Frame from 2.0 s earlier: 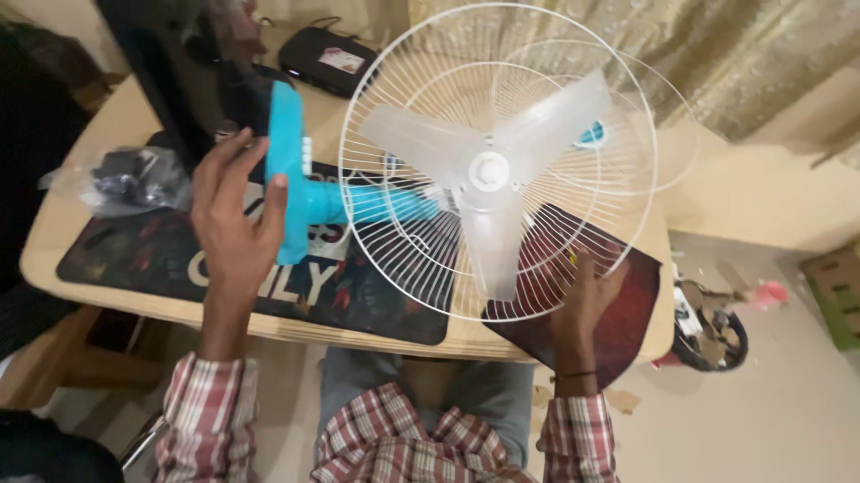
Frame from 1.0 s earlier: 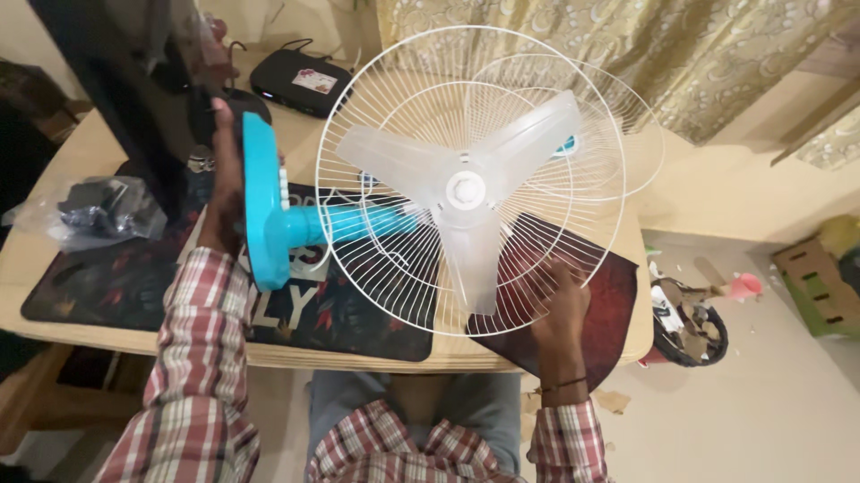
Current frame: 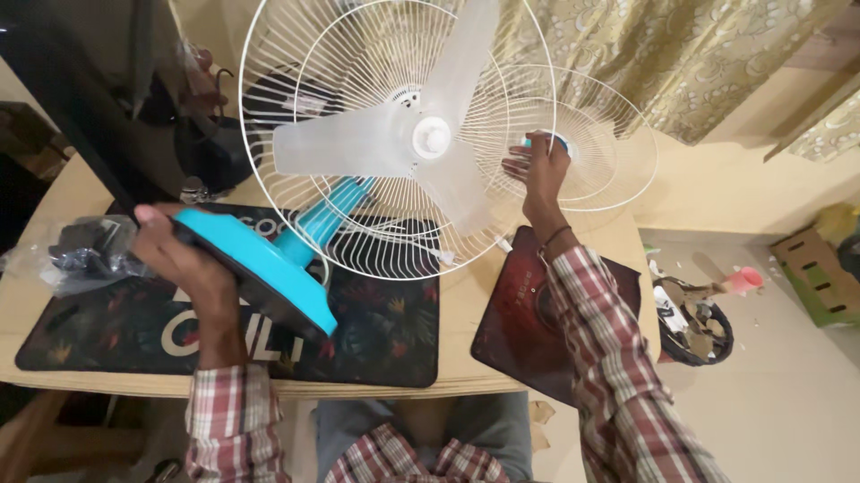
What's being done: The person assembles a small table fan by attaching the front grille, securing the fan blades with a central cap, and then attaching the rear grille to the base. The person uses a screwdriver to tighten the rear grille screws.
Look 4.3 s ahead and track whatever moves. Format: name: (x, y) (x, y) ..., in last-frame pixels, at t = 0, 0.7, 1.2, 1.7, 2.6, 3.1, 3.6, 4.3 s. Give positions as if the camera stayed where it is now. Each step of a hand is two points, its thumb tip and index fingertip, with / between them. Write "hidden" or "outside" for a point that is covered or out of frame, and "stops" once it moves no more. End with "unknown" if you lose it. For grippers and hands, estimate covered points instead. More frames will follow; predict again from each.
turquoise and white table fan: (365, 181) (343, 189) (341, 196) (374, 202) (434, 198) (416, 208) (411, 195) (418, 200)
left hand: (135, 214)/(204, 225) (178, 258)/(217, 252) (229, 261)/(248, 256) (328, 291)/(326, 279) (382, 339)/(380, 304) (374, 274)/(362, 266) (395, 206)/(391, 202) (413, 206)/(415, 202)
right hand: (537, 133)/(527, 135) (466, 145)/(489, 129) (448, 178)/(469, 145) (448, 163)/(470, 122) (439, 198)/(470, 148) (439, 204)/(462, 154) (450, 216)/(477, 174) (473, 212)/(490, 168)

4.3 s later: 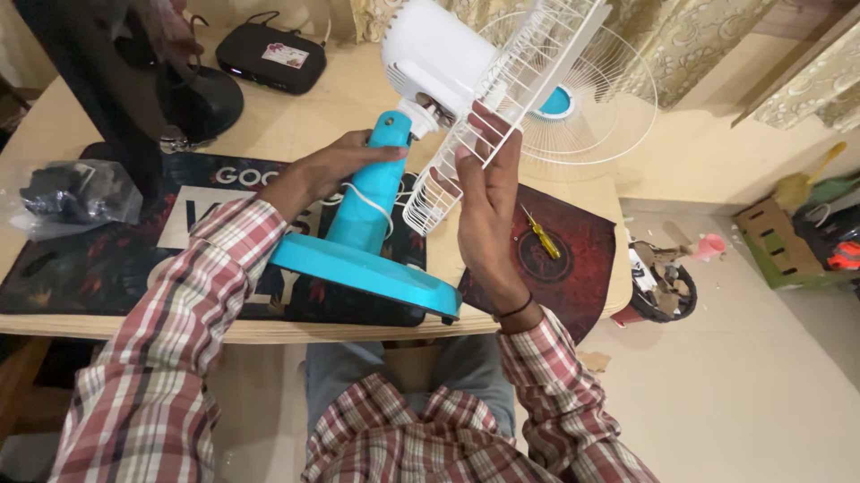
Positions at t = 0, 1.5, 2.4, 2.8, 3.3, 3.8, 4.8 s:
turquoise and white table fan: (410, 148) (344, 132) (360, 127) (366, 119) (350, 99) (353, 105) (393, 128)
left hand: (404, 156)/(404, 154) (336, 120)/(308, 110) (346, 101)/(363, 113) (361, 98)/(375, 94) (373, 87)/(370, 70) (385, 108)/(360, 67) (415, 168)/(431, 86)
right hand: (467, 156)/(485, 111) (462, 137)/(468, 112) (467, 143)/(464, 138) (458, 149)/(478, 134) (423, 167)/(428, 163) (414, 191)/(398, 193) (527, 117)/(541, 105)

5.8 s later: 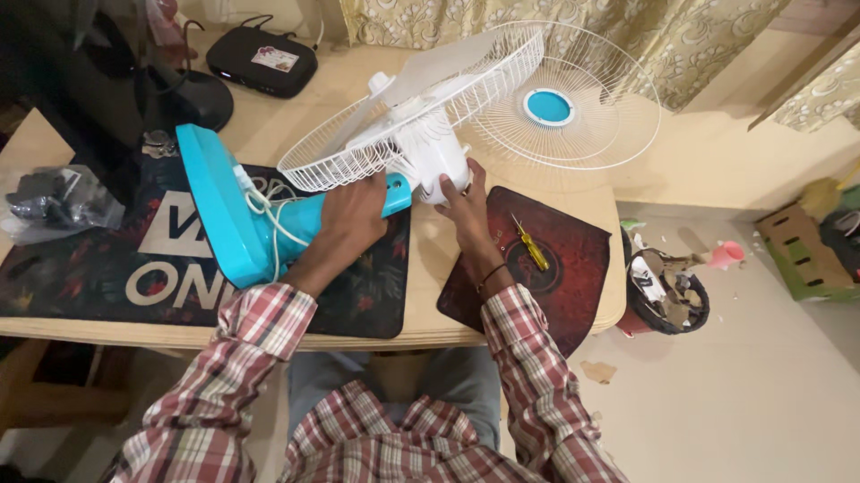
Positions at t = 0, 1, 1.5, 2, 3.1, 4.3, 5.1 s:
small white locking knob: (475, 198) (475, 198) (475, 198) (471, 207) (454, 204) (450, 188) (397, 189)
left hand: (377, 219)/(374, 175) (379, 240)/(373, 225) (374, 211)/(369, 195) (378, 218)/(375, 206) (383, 207)/(378, 193) (390, 213)/(389, 203) (392, 214)/(391, 205)
right hand: (445, 180)/(467, 162) (442, 219)/(452, 202) (491, 222)/(500, 209) (467, 213)/(474, 203) (457, 199)/(454, 201) (454, 187)/(452, 187) (405, 198)/(400, 184)

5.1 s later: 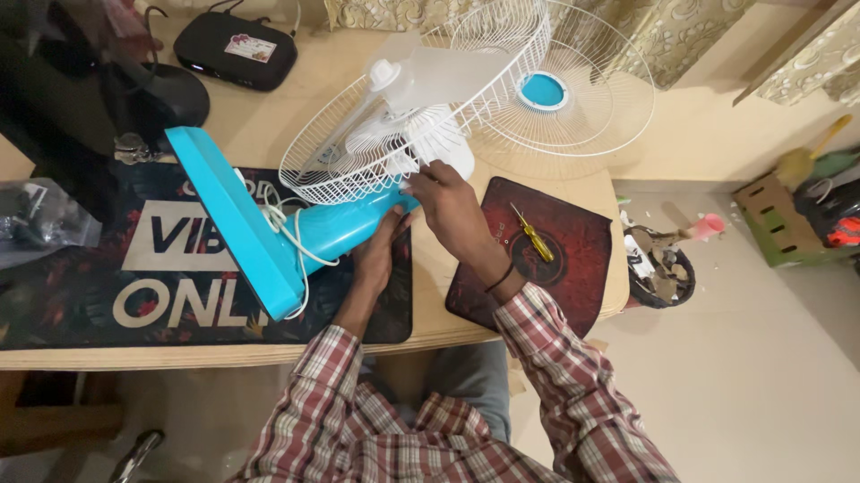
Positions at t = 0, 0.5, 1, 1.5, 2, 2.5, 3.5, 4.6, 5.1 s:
right hand: (412, 194)/(406, 181) (403, 183)/(416, 169) (408, 193)/(412, 179) (409, 174)/(414, 201) (415, 194)/(409, 167) (399, 184)/(410, 176) (405, 187)/(408, 173) (401, 182)/(410, 174) (420, 178)/(418, 182)

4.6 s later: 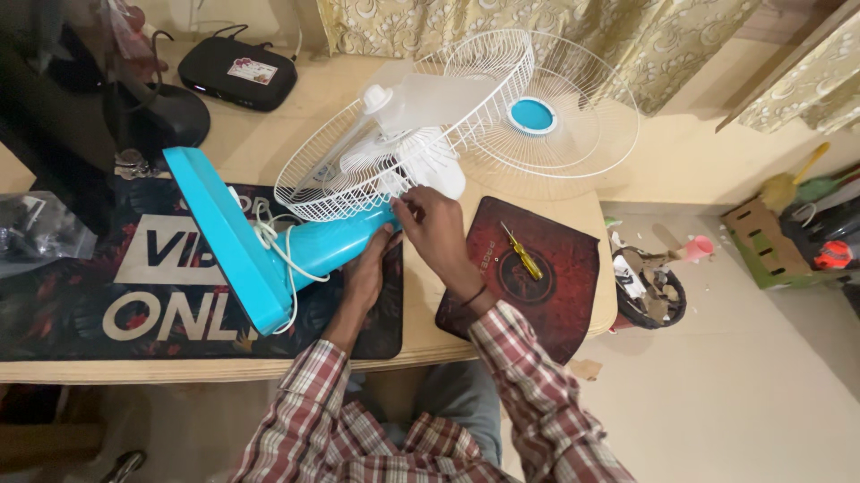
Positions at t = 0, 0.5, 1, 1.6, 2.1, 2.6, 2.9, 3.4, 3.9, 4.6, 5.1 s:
right hand: (395, 202)/(404, 194) (415, 197)/(413, 202) (393, 203)/(408, 211) (420, 207)/(413, 191) (394, 219)/(400, 205) (409, 195)/(414, 217) (415, 218)/(414, 199) (397, 206)/(411, 185) (409, 210)/(414, 196) (415, 234)/(385, 209) (394, 213)/(409, 207)

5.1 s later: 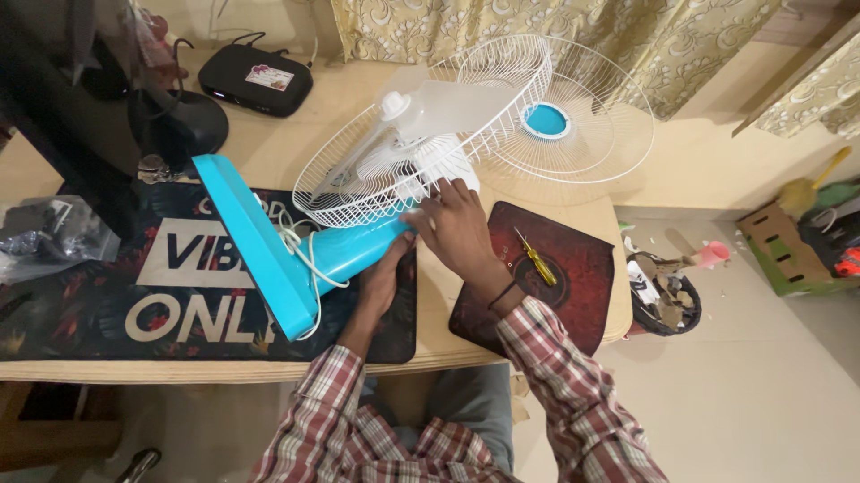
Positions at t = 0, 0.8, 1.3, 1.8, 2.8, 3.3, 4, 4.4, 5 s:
right hand: (408, 220)/(423, 214) (437, 235)/(411, 211) (411, 218)/(421, 210) (421, 199)/(430, 186) (421, 199)/(426, 181) (450, 221)/(452, 210) (420, 236)/(412, 215) (408, 235)/(422, 213) (433, 221)/(437, 206)

